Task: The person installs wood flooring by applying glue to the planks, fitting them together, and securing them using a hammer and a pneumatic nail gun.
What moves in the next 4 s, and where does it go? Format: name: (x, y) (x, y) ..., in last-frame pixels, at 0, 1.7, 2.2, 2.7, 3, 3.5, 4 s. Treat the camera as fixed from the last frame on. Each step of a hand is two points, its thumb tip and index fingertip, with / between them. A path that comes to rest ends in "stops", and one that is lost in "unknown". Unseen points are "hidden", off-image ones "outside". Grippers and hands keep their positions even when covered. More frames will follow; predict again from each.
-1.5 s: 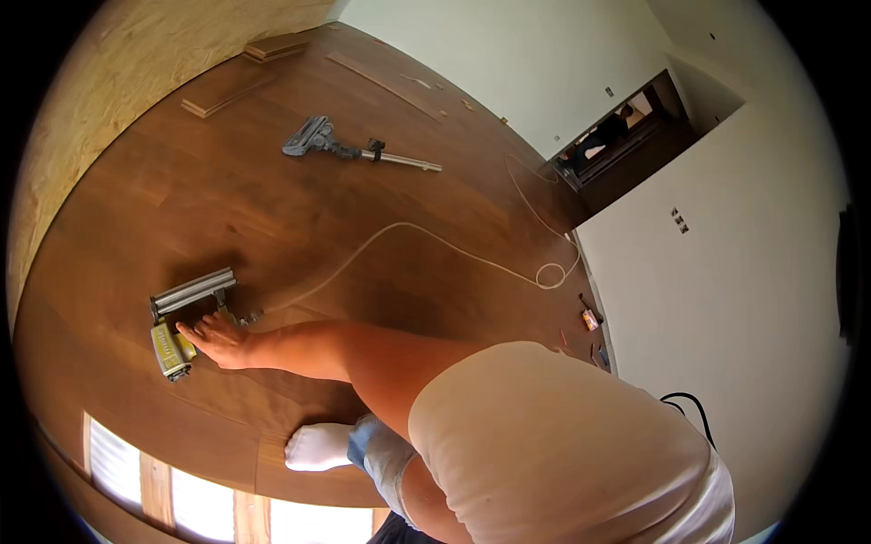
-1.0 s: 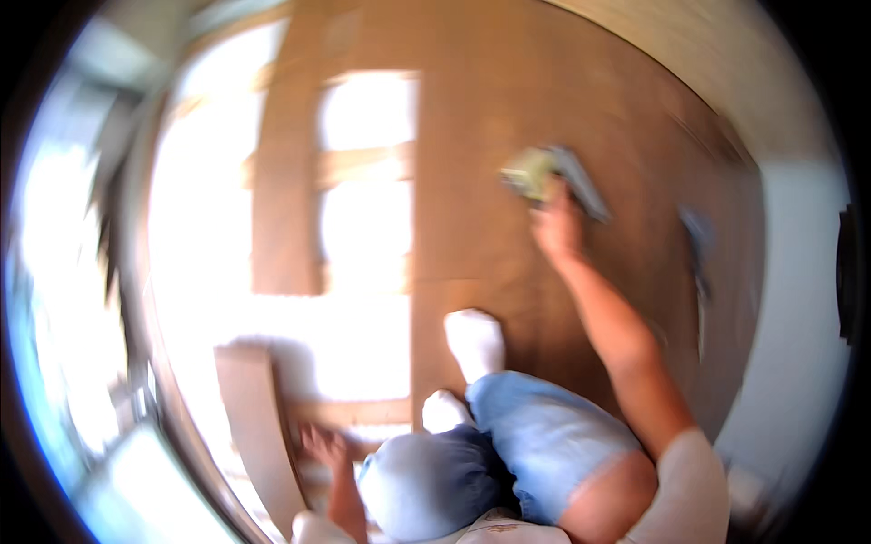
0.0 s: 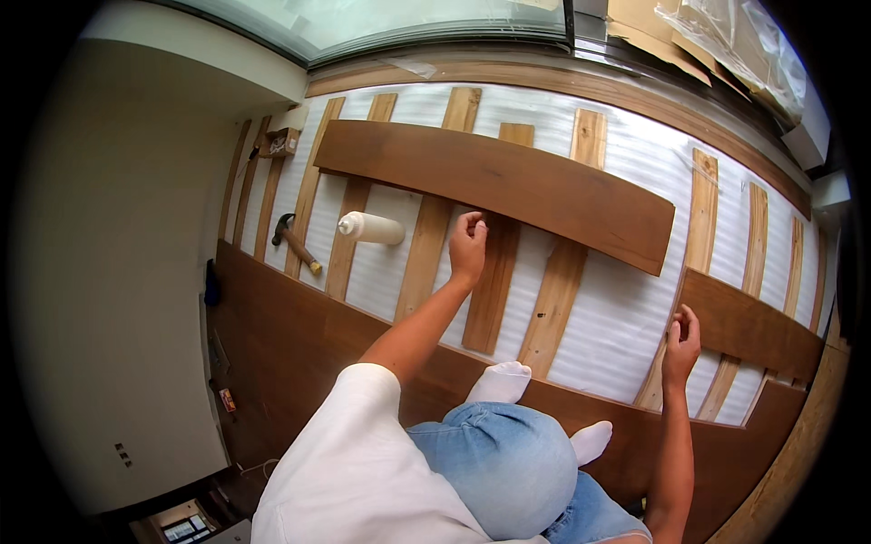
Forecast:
long brown floor plank: (504, 177) (569, 229) (589, 270) (580, 295) (580, 294) (569, 313) (623, 384)
left hand: (484, 222)/(481, 215) (477, 233)/(479, 208) (489, 268)/(488, 236) (443, 295)/(450, 264) (424, 307)/(445, 275) (371, 300)/(434, 278) (443, 287)/(453, 284)
right hand: (677, 325)/(684, 308) (723, 372)/(727, 356) (740, 425)/(740, 412) (745, 427)/(744, 416) (749, 429)/(747, 420) (747, 433)/(745, 425) (746, 436)/(748, 429)

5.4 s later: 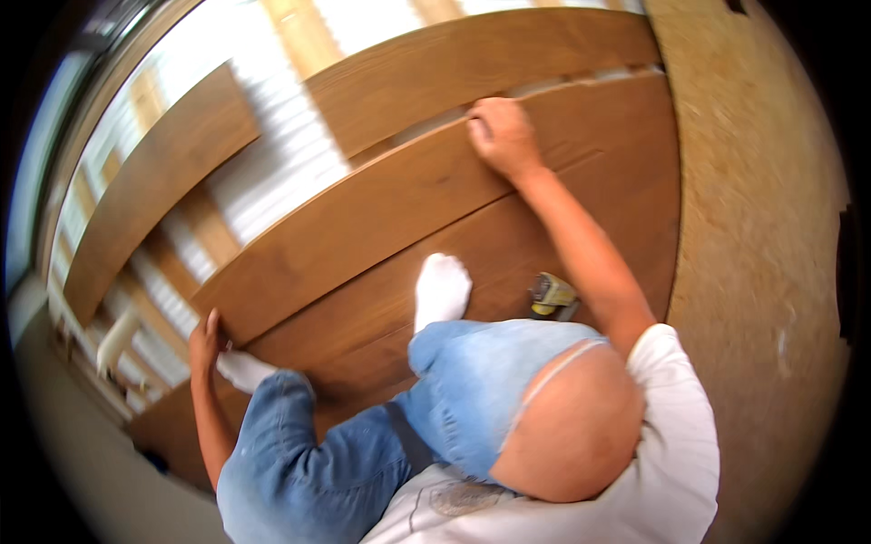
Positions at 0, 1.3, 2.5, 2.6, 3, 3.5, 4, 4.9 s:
long brown floor plank: (388, 218) (318, 245) (359, 225) (384, 214) (384, 214) (384, 214) (384, 214) (307, 193)
white glue bottle: (117, 340) (117, 340) (117, 340) (117, 340) (117, 340) (125, 335) (316, 218) (314, 181)
shorter brown floor plank: (476, 61) (476, 61) (482, 43) (494, 31) (481, 20) stops
left hand: (210, 311)/(220, 329) (237, 306)/(230, 319) (226, 313)/(232, 326) (204, 308)/(215, 319) (138, 326)/(133, 343) (116, 342)/(111, 337) (259, 283)/(248, 269) (221, 261)/(194, 270)
right hand: (469, 123)/(471, 117) (495, 105)/(499, 99) (477, 83)/(478, 94) (481, 77)/(481, 77) (417, 175)/(406, 164) (345, 247)/(332, 229) (351, 265)/(346, 210) (300, 211)/(294, 140)

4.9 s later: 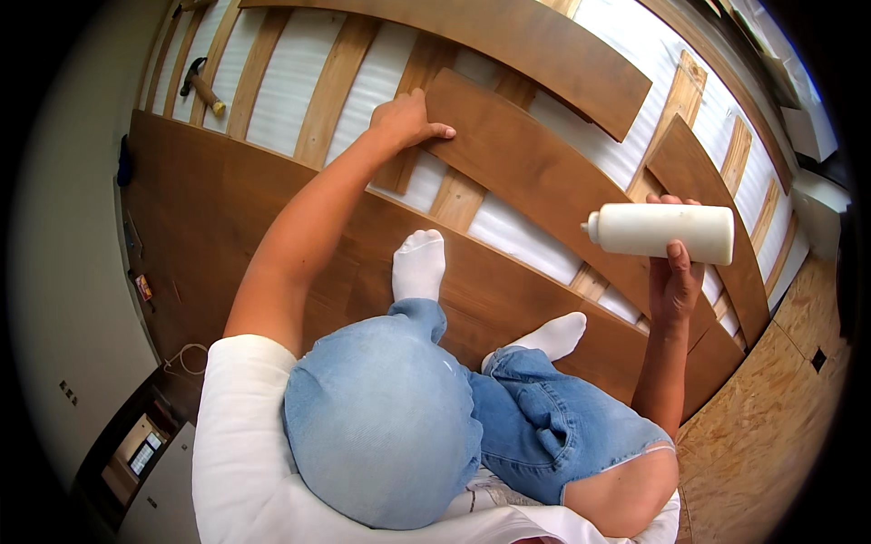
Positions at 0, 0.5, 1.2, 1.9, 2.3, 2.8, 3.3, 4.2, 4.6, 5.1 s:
long brown floor plank: (572, 190) (571, 180) (571, 185) (567, 195) (577, 204) (594, 225) (589, 229) (561, 221) stops
white glue bottle: (661, 231) (582, 199) (466, 176) (458, 183) (601, 267) (674, 323) (686, 351) (719, 356) (697, 376) (708, 355)
left hand: (452, 135)/(412, 106) (453, 137)/(416, 115) (449, 130)/(420, 106) (452, 129)/(415, 118) (439, 124)/(409, 110) (419, 116)/(386, 106) (404, 121)/(373, 113) (343, 116)/(327, 116) (342, 119)/(323, 117) (352, 117)/(330, 113)
right hand: (658, 240)/(671, 199) (562, 215)/(581, 173) (447, 184)/(458, 166) (442, 195)/(454, 173) (592, 274)/(603, 256) (669, 325)/(678, 312) (686, 349)/(693, 344) (717, 351)/(731, 357) (694, 370)/(708, 376) (702, 351)/(714, 351)

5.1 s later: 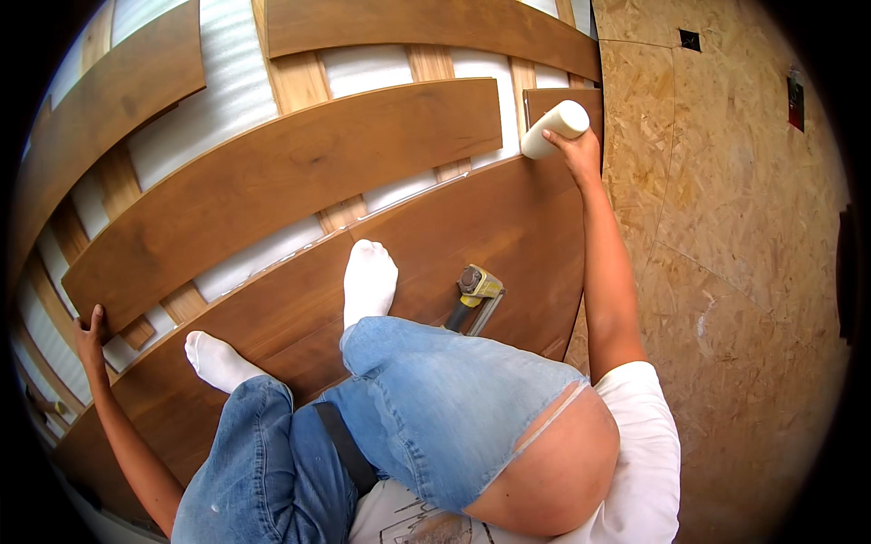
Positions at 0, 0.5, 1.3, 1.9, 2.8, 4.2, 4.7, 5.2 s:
long brown floor plank: (283, 174) (284, 173) (207, 203) (207, 203) (207, 203) (191, 198) (187, 199) (203, 210)
white glue bottle: (555, 129) (551, 138) (136, 303) (125, 325) (277, 7) outside stops
narrow brown wood offcut: (72, 238) (72, 238) (72, 238) (72, 238) (72, 238) (124, 311) (129, 319) (127, 324)
left hand: (97, 305)/(91, 315) (104, 304)/(97, 321) (129, 393)/(122, 387) (222, 434)/(215, 430) (134, 332)/(118, 331) (127, 313)/(109, 315) (143, 297)/(110, 305) (152, 316)/(119, 321)
right hand: (543, 132)/(558, 119) (548, 132)/(554, 127) (153, 289)/(149, 257) (134, 310)/(128, 282) outside/(241, 34) (186, 136)/(218, 124) (185, 132)/(219, 121) (186, 151)/(215, 135)

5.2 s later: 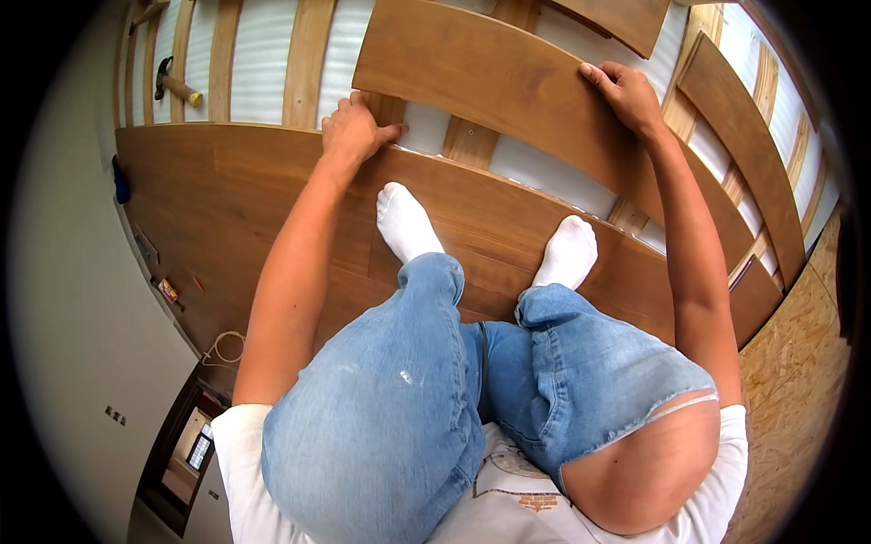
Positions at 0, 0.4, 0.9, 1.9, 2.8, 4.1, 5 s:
long brown floor plank: (558, 116) (567, 131) (612, 170) (590, 177) (586, 165) (602, 179) (602, 179)
claw hammer with wooden handle: (176, 86) (176, 86) (176, 86) (176, 86) (176, 86) (170, 98) (219, 20)
narrow brown wood offcut: (385, 109) (402, 19) stops
left hand: (401, 127)/(359, 100) (350, 77)/(359, 82) (361, 81)/(345, 93) (408, 102)/(384, 118) (414, 63)/(372, 68) (211, 85)/(211, 94) (298, 106)/(289, 86)
right hand: (581, 68)/(592, 79) (573, 81)/(586, 91) (598, 121)/(612, 119) (647, 155)/(651, 153) (654, 161)/(657, 156) (580, 41)/outside outside

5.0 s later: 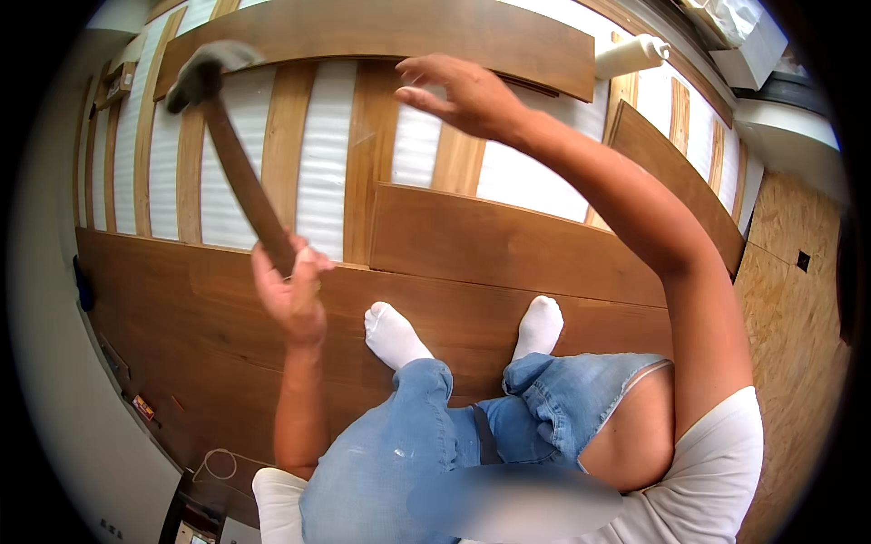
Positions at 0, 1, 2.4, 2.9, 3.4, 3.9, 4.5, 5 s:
claw hammer with wooden handle: (238, 163) (677, 220) (661, 217) (666, 205) (624, 185) (619, 192) (595, 225) (312, 262)
left hand: (308, 248)/(292, 225) (458, 264)/(443, 256) (458, 265)/(437, 267) (460, 267)/(439, 268) (470, 268)/(452, 270) (470, 269)/(453, 270) (516, 194)/(509, 182) (305, 233)/(289, 215)
right hand: (407, 97)/(403, 68) (671, 179)/(668, 184) (644, 205)/(644, 203) (647, 198)/(649, 196) (607, 181)/(607, 173) (605, 190)/(607, 181) (579, 156)/(563, 170) (605, 249)/(622, 235)

